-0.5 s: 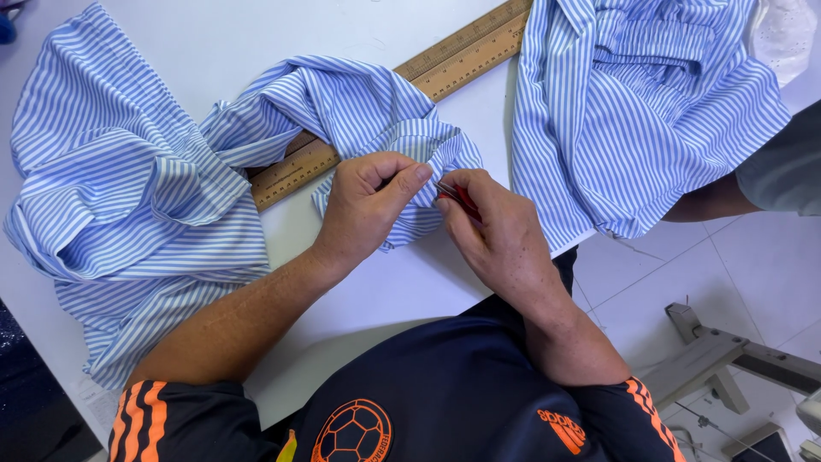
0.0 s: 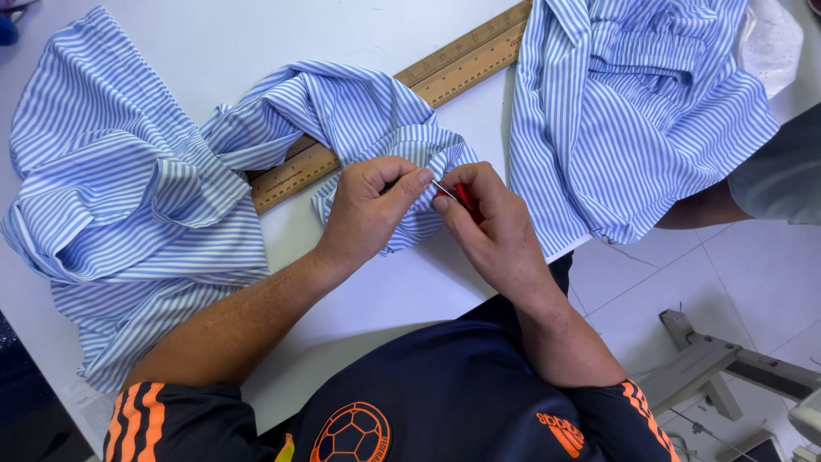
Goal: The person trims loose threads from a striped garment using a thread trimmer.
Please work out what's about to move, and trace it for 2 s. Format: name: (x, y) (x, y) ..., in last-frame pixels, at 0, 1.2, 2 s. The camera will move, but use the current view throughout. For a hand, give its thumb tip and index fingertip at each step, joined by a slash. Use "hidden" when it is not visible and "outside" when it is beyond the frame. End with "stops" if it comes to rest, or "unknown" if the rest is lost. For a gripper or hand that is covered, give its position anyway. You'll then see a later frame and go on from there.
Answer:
red thread trimmer: (462, 198) (466, 211) (485, 145)
left hand: (428, 175)/(427, 195) (423, 167)/(419, 194) (407, 157)/(414, 160)
right hand: (442, 201)/(448, 189) (441, 189)/(442, 179) (449, 151)/(442, 120)

